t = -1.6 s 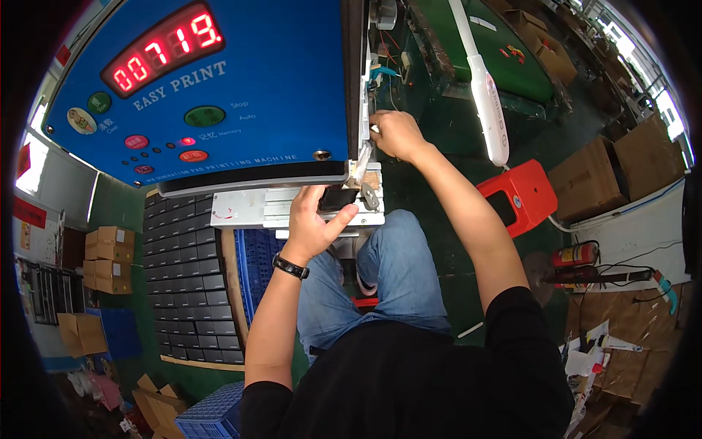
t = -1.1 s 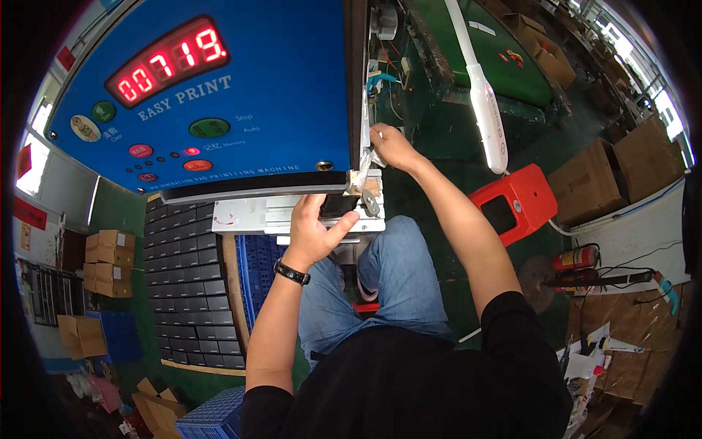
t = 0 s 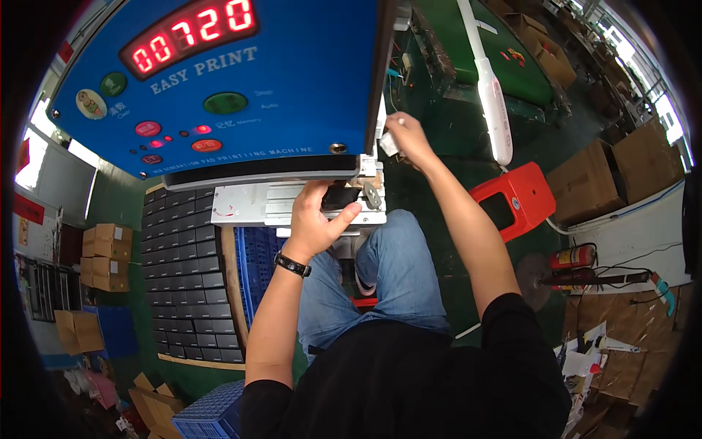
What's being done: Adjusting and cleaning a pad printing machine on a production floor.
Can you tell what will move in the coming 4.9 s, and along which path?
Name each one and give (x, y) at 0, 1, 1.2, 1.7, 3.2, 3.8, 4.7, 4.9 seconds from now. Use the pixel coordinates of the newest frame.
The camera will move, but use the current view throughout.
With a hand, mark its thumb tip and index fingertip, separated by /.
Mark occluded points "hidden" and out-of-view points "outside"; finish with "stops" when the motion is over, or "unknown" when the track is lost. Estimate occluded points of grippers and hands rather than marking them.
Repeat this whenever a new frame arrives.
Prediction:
crumpled white wiping cloth: (388, 143) (395, 157) (398, 163) (389, 151) (397, 164) (390, 180) (383, 153) (385, 156)
right hand: (383, 118)/(382, 126) (363, 183)/(360, 179) (388, 167)/(385, 163) (373, 127)/(374, 127) (385, 158)/(383, 147) (394, 181)/(395, 175) (366, 129)/(367, 127) (367, 128)/(370, 126)

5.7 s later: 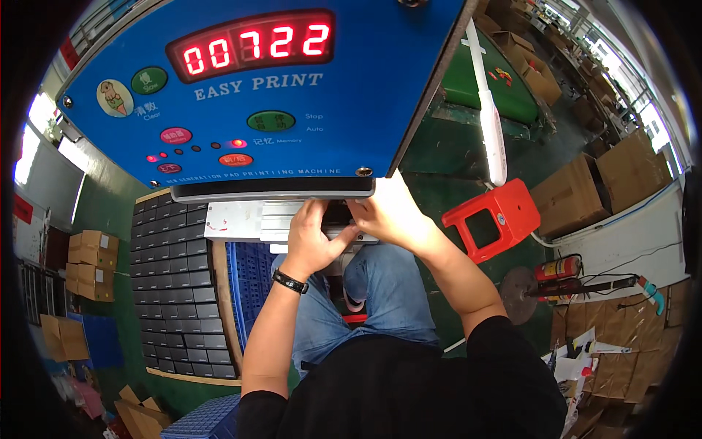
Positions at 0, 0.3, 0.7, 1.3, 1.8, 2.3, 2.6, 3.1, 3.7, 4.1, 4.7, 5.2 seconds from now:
crumpled white wiping cloth: (394, 169) (404, 166) hidden hidden hidden (379, 165) (409, 164) (400, 205) (392, 237) (386, 245) (382, 258) (387, 253)
left hand: (358, 226)/(337, 193) (354, 226)/(334, 189) (341, 224)/(324, 189) (335, 224)/(317, 190) (338, 224)/(320, 190) (346, 224)/(326, 189) (355, 228)/(334, 188) (352, 228)/(332, 193) (335, 223)/(319, 189) (335, 213)/(321, 183) (335, 216)/(322, 186) (339, 228)/(319, 190)
right hand: (346, 197)/(346, 191) (398, 141)/(392, 153) (348, 148)/(347, 128) (342, 146)/(341, 153) (342, 146)/(339, 146) (373, 140)/(370, 138) (403, 160)/(408, 140) (347, 179)/(350, 165) (402, 226)/(400, 224) (396, 231)/(394, 227) (389, 245)/(387, 240) (393, 239)/(390, 235)

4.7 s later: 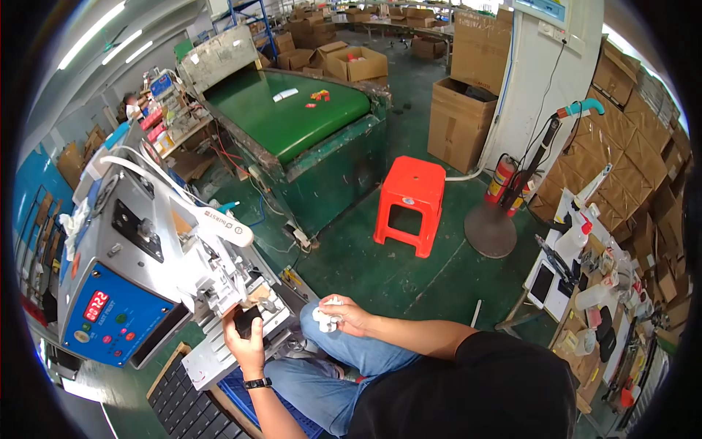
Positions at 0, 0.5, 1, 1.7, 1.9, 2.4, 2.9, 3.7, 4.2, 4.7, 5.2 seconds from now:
crumpled white wiping cloth: (326, 318) (328, 312) (328, 308) (322, 282) (316, 282) (282, 267) hidden hidden hidden (261, 226) (235, 254)
left hand: (258, 320)/(236, 306) (265, 325)/(236, 310) (267, 323)/(236, 308) (275, 317)/(243, 302) (275, 317)/(244, 302) (273, 318)/(240, 302) (273, 319)/(240, 302) (275, 319)/(241, 303) (275, 318)/(241, 304) (249, 324)/(232, 310) (227, 331)/(226, 322)
right hand: (321, 306)/(319, 302) (323, 299)/(320, 297) (323, 301)/(323, 296) (319, 284)/(317, 272) (307, 268)/(308, 268) (255, 252)/(260, 256) (248, 258)/(251, 255) (245, 265)/(244, 252) (239, 292)/(224, 281) (242, 230)/(253, 242) (212, 243)/(212, 247)

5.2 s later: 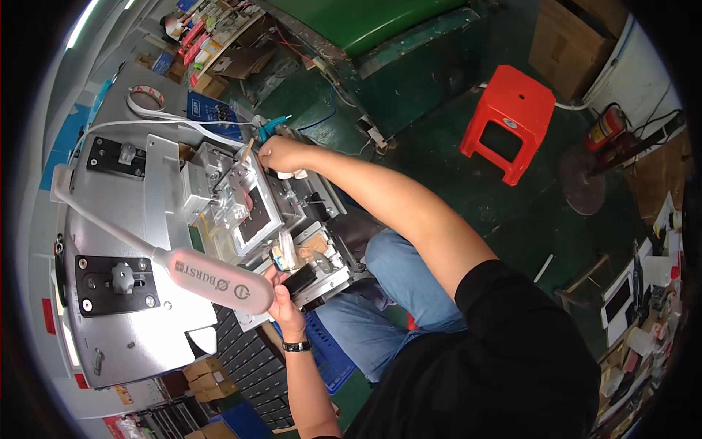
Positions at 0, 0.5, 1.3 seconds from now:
left hand: (274, 285)/(276, 264) (283, 286)/(277, 264) (303, 276)/(291, 256)

